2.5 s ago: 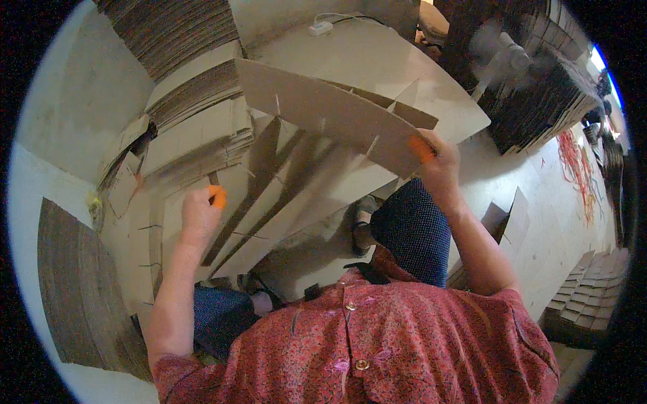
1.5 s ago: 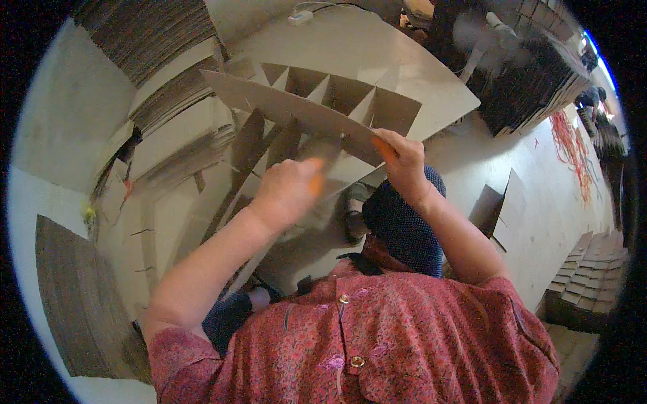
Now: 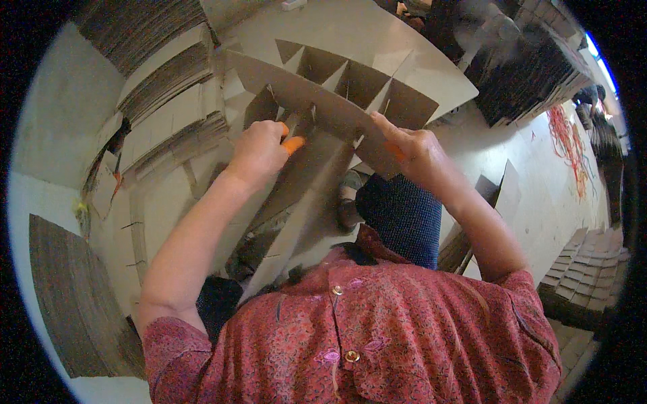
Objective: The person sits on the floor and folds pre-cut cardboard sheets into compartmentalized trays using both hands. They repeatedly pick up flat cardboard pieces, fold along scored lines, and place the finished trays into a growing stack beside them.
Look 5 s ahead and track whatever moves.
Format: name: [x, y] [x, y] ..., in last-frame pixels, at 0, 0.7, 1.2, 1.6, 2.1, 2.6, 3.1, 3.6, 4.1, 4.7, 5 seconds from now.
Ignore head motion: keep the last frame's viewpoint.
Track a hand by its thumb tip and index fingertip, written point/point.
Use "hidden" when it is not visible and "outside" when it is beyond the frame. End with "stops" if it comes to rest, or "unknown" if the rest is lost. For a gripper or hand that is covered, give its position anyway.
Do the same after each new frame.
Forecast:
cardboard divider grid: [318, 146] [282, 147] [275, 136] [255, 136] [255, 136] [255, 136] [255, 136] [277, 130] [269, 121] [259, 99] [259, 99]
short slotted cardboard strip: [318, 106] [296, 103] [298, 92] [300, 78] stops
short slotted cardboard strip: hidden [166, 124] [159, 128] [152, 138] [231, 101] [246, 111] [259, 136] [273, 136] [273, 122] stops
short slotted cardboard strip: hidden hidden hidden hidden hidden hidden [154, 139] [154, 139] [152, 136] [220, 143] [227, 147]
left hand: [295, 137]/[277, 136] [231, 115]/[219, 118] [191, 124]/[189, 115] [177, 127]/[176, 123] [247, 149]/[242, 119] [177, 103]/[170, 97] [210, 139]/[195, 131] [211, 137]/[204, 133] [171, 126]/[170, 114] [157, 144]/[141, 133] [166, 148]/[161, 139]
right hand: [392, 148]/[376, 114] [373, 133]/[348, 103] [362, 109]/[343, 85] [330, 93]/[326, 67] [314, 75]/[305, 76] [350, 134]/[350, 128] [344, 158]/[335, 110] [356, 153]/[322, 126] [335, 117]/[327, 83] [339, 131]/[335, 124] [337, 147]/[337, 142]

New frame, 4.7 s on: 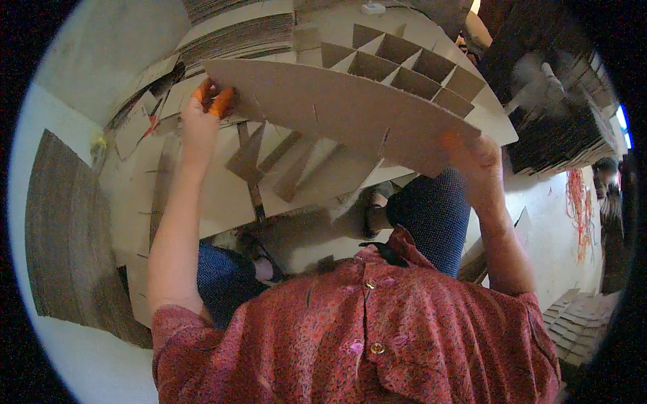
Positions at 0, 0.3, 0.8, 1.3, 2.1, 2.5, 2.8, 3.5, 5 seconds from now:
cardboard divider grid: [379, 81] [379, 81] [379, 81] [379, 81] [349, 105] [373, 102] [378, 115] [571, 184] [493, 298]
short slotted cardboard strip: [334, 109] [334, 117] [334, 131] [331, 146] [298, 134] [322, 153] hidden hidden hidden
left hand: [231, 91]/[213, 75] [236, 99]/[231, 89] [242, 121]/[239, 116] [227, 113]/[225, 103] [245, 155]/[243, 144] [246, 151]/[242, 134] [278, 182]/[288, 146] [322, 208]/[325, 201] [230, 88]/[232, 86]
right hand: [443, 139]/[438, 131] [438, 151]/[434, 147] [428, 158]/[425, 155] [420, 184]/[421, 163] [347, 145]/[325, 121] [338, 145]/[341, 103] [352, 161]/[388, 132] [556, 221]/[582, 204] [422, 210]/[427, 204]

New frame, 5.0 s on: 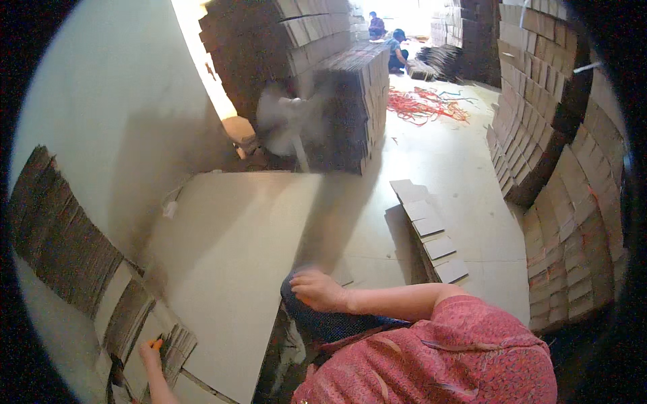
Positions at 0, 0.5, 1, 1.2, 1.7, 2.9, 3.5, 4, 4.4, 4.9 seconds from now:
short slotted cardboard strip: [150, 343] [185, 351] [234, 352] [249, 363] [248, 362] [218, 359] [168, 363] [202, 360] [195, 355] [182, 363]
left hand: [151, 341]/[151, 339] [221, 362]/[220, 352] [261, 377]/[256, 362] [284, 384]/[276, 370] [234, 399]/[212, 388] outside [202, 396]/[199, 394] [204, 384]/[186, 384] outside [205, 388]/[202, 386]
right hand: [298, 296]/[295, 291] [288, 309]/[289, 304] [277, 334]/[289, 328] [273, 352]/[278, 354] [276, 345]/[273, 345] [278, 345]/[274, 345] [228, 355]/[226, 353] [242, 343]/[232, 331] [211, 347]/[200, 340] [221, 345]/[204, 345]

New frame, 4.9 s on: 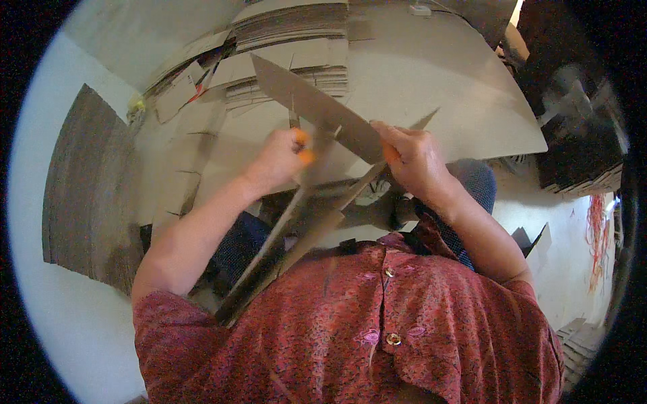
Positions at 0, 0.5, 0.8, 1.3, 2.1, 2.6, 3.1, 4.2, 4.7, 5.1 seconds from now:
short slotted cardboard strip: [329, 113] [335, 130] [337, 127] [332, 122] [414, 78] [425, 66] hidden [447, 92] stops
long slotted cardboard strip: [177, 182] [178, 173] [186, 168] [256, 206] [339, 125] [339, 125] hidden hidden hidden hidden
cardboard divider grid: hidden hidden hidden hidden [367, 129] [376, 119] [375, 128] [375, 128] [387, 137] [402, 133]
short slotted cardboard strip: hidden [267, 65] [267, 65] [267, 65] [259, 66] [267, 54] [435, 48] [415, 90] [415, 98] [417, 114]
left hand: [308, 152]/[304, 147] [209, 152]/[191, 144] [193, 160]/[188, 161] [273, 149]/[271, 151] [301, 78]/[296, 60] [288, 62]/[291, 52] [335, 122]/[328, 117] [337, 117]/[334, 102] [373, 121]/[364, 112] [361, 90]/[347, 77]
right hand: [388, 144]/[375, 126] [370, 146]/[352, 113] [376, 148]/[361, 122] [389, 158]/[370, 130] [440, 79]/[431, 64] [422, 66]/[424, 54] [505, 105]/[499, 97] [470, 139]/[469, 129] [465, 155]/[465, 145] [460, 166]/[466, 143]

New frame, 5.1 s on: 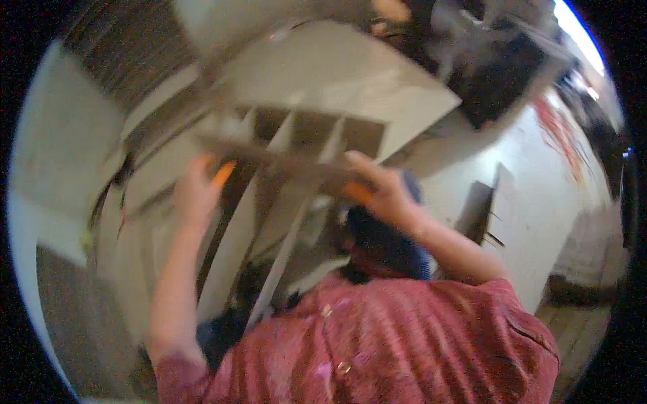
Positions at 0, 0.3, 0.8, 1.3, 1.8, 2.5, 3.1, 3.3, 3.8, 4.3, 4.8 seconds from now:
cardboard divider grid: [278, 192] [257, 192] [279, 176] [287, 161] [289, 154] [287, 155] [287, 155] [287, 155] [287, 155] [268, 163] [286, 147]
short slotted cardboard strip: [283, 167] [268, 174] [285, 166] [292, 153] [295, 147] [288, 125] stops
short slotted cardboard strip: hidden hidden hidden hidden hidden [177, 155] [257, 128] [227, 136] [248, 165] [246, 183] [269, 167]
left hand: [228, 171]/[215, 163] [197, 193]/[194, 191] [189, 180]/[191, 178] [182, 176]/[183, 175] [179, 177]/[184, 172] [161, 172]/[165, 165] [258, 230]/[249, 197] [155, 147]/[133, 129] [181, 173]/[181, 169] [180, 170]/[180, 157] [170, 171]/[172, 168]
right hand: [349, 188]/[343, 164] [331, 198]/[307, 173] [337, 180]/[314, 159] [339, 168]/[334, 143] [361, 170]/[368, 151] [373, 165]/[376, 154] [342, 174]/[337, 170] [329, 157]/[323, 144] [324, 175]/[322, 172] [328, 198]/[297, 173] [327, 181]/[302, 155]

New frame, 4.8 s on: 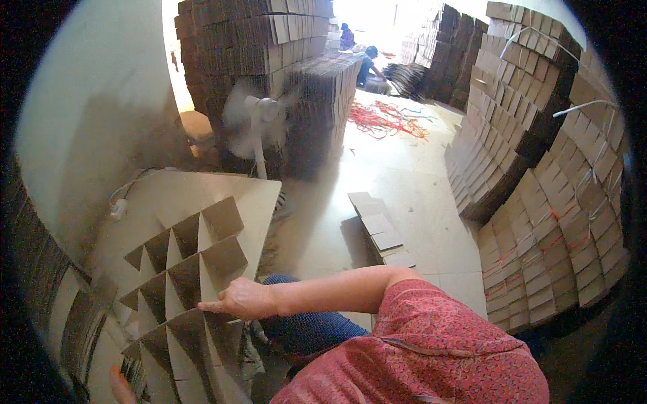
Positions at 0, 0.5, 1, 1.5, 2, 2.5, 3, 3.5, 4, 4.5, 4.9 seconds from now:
cardboard divider grid: [187, 303] [168, 302] [168, 302] [168, 302] [168, 302] [192, 300] [191, 309] [219, 263] [396, 175] [393, 235] [393, 235]
short slotted cardboard strip: hidden [132, 358] [159, 375] [159, 369] [161, 367] [196, 357] [211, 372] hidden hidden hidden hidden
left hand: [114, 365]/[113, 362] [154, 386]/[143, 374] [101, 382]/[79, 368] [105, 388]/[88, 377] [108, 391]/[93, 379] [139, 388]/[130, 379] outside/[155, 395] [198, 362]/[176, 350] [200, 370]/[182, 362] [204, 399]/[183, 385] [208, 397]/[186, 382]
right hand: [233, 309]/[202, 302] [175, 358]/[175, 349] [209, 352]/[198, 344] [219, 335]/[209, 333] [221, 332]/[214, 324] [252, 341]/[240, 330] [200, 322]/[215, 304] [245, 302]/[226, 273] [417, 250]/[415, 229] [376, 285]/[379, 273] [280, 294]/[278, 278]

